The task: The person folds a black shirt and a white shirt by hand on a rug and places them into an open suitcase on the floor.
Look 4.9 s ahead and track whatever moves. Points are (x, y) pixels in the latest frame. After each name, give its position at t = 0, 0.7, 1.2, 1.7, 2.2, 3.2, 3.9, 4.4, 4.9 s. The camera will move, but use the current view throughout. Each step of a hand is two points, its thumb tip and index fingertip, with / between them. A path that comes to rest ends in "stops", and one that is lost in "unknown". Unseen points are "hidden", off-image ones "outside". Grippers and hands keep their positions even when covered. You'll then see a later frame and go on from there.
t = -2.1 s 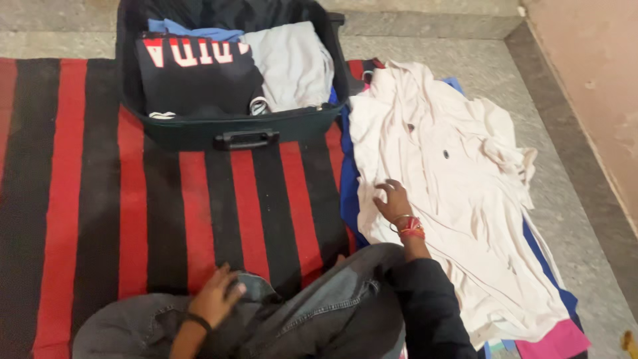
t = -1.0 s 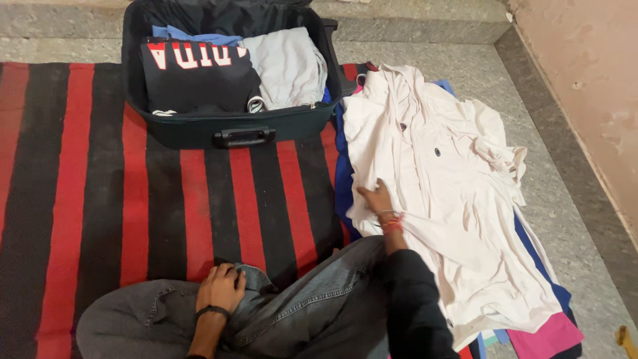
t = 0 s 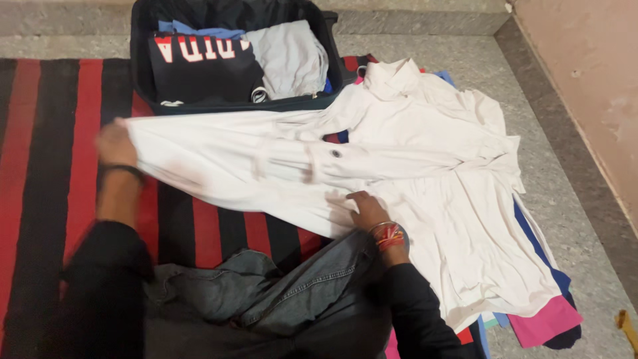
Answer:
white long-sleeved zip-up shirt with round black logo: (294, 168) (252, 179) (249, 183) (251, 180) (250, 184) stops
left hand: (120, 120)/(124, 128) (274, 249)/(267, 228) (202, 263)/(200, 243) (262, 245)/(251, 241) (253, 247)/(255, 248) (261, 253)/(258, 243) (257, 253)/(253, 241) (254, 250)/(255, 240) (256, 253)/(248, 240)
right hand: (351, 212)/(346, 196) (311, 226)/(307, 214) (299, 248)/(294, 233) (291, 241)/(286, 233) (279, 251)/(278, 241) (267, 255)/(268, 246) (266, 254)/(269, 253) (269, 251)/(274, 249) (269, 254)/(272, 245)

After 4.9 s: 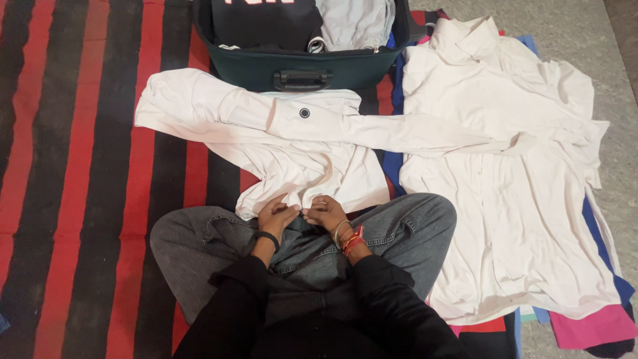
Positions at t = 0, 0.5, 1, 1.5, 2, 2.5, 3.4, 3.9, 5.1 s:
left hand: (295, 208)/(288, 195) (294, 207)/(287, 194) (297, 209)/(290, 195) (299, 211)/(294, 197) (300, 215)/(296, 202) (295, 209)/(291, 197) (295, 209)/(293, 197) (298, 211)/(294, 198) (310, 228)/(300, 218)

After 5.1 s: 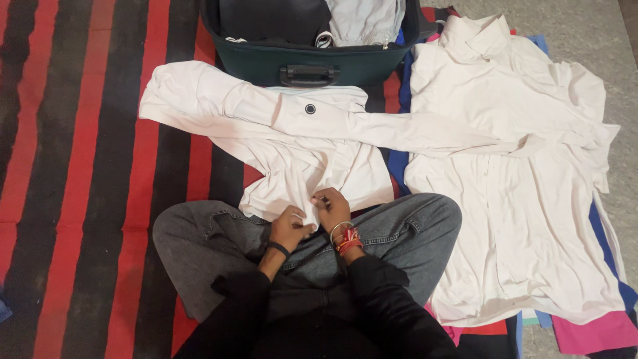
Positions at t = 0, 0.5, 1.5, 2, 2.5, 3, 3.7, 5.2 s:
white long-sleeved zip-up shirt with round black logo: (299, 138) (297, 147) (293, 151) (286, 159) (285, 158) (279, 158) (285, 164) (286, 174)
left hand: (314, 227)/(304, 217) (316, 263)/(306, 255) (282, 182)/(285, 171) (257, 192)/(255, 189) (323, 244)/(318, 241) (294, 204)/(283, 207) (320, 278)/(311, 273) (314, 253)/(306, 257)
right hand: (314, 200)/(316, 198) (316, 195)/(316, 194) (309, 203)/(310, 200) (305, 202)/(304, 199) (304, 185)/(301, 182) (288, 195)/(288, 192) (309, 163)/(307, 161) (319, 154)/(320, 153)

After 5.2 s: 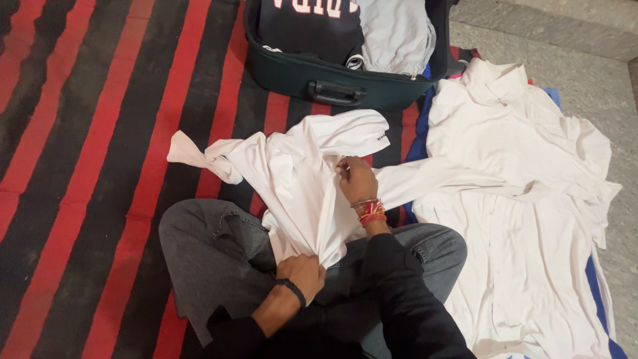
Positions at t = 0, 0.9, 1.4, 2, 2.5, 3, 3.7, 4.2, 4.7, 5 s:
white long-sleeved zip-up shirt with round black logo: (304, 184) (311, 191) (311, 196) (315, 185) (367, 96) (322, 161) (311, 178) (294, 170) (272, 170) (269, 176)
left hand: (322, 267)/(313, 270) (278, 189)/(269, 183) (276, 183)/(264, 148) (231, 129)/(235, 116) unknown
right hand: (339, 169)/(340, 168) (362, 176)/(362, 162) (341, 198)/(361, 171) (381, 173)/(388, 167) (589, 74)/(598, 77) (291, 253)/(286, 230) (365, 190)/(363, 186) (404, 133)/(405, 126) (333, 180)/(346, 151) (342, 193)/(346, 192)

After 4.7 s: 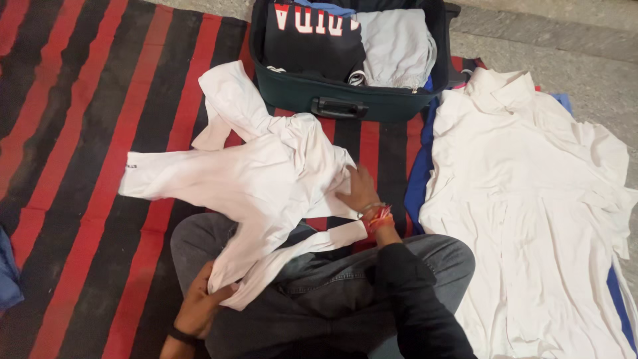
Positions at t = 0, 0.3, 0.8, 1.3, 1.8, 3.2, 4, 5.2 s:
white long-sleeved zip-up shirt with round black logo: (274, 184) (273, 190) (293, 202) (291, 202) (284, 202) (288, 197) (307, 199) (324, 161)
left hand: (235, 287)/(234, 263) (219, 259)/(221, 245) (187, 288)/(187, 284) (197, 301)/(201, 292) (202, 301)/(193, 293) (183, 271)/(182, 274) (121, 245)/(123, 239) (111, 293)/(116, 251)
right hand: (336, 193)/(348, 163) (346, 204)/(351, 204) (441, 233)/(449, 224) (387, 244)/(393, 236) (398, 219)/(404, 214) (425, 212)/(431, 211) (466, 257)/(468, 247) (466, 249)/(466, 245)

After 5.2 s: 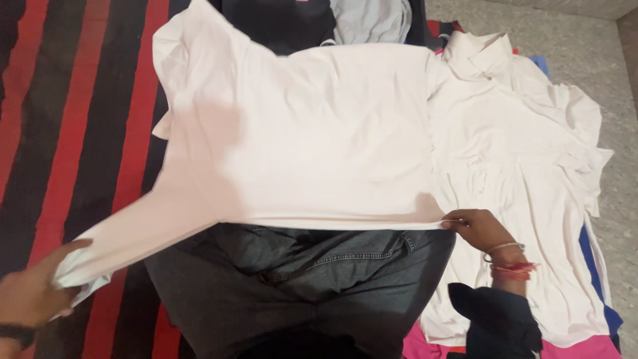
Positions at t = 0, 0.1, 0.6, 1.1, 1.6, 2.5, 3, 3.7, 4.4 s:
white long-sleeved zip-up shirt with round black logo: (299, 140) (297, 148) (279, 149) (275, 149) (272, 148) (269, 144) (268, 147) (275, 146) (273, 144)
left hand: (80, 290)/(80, 246) (75, 295)/(65, 255) (111, 163)/(98, 146) (166, 144)/(158, 136) (224, 195)/(224, 172) (197, 178)/(201, 175) (118, 200)/(125, 194) (127, 254)/(126, 243) (218, 174)/(222, 168)
right hand: (446, 223)/(445, 218) (441, 219)/(442, 216) (419, 183)/(418, 180) (380, 182)/(380, 172) (262, 193)/(266, 194) (369, 190)/(367, 175) (388, 167)/(389, 157) (395, 177)/(396, 174) (401, 162)/(403, 158)

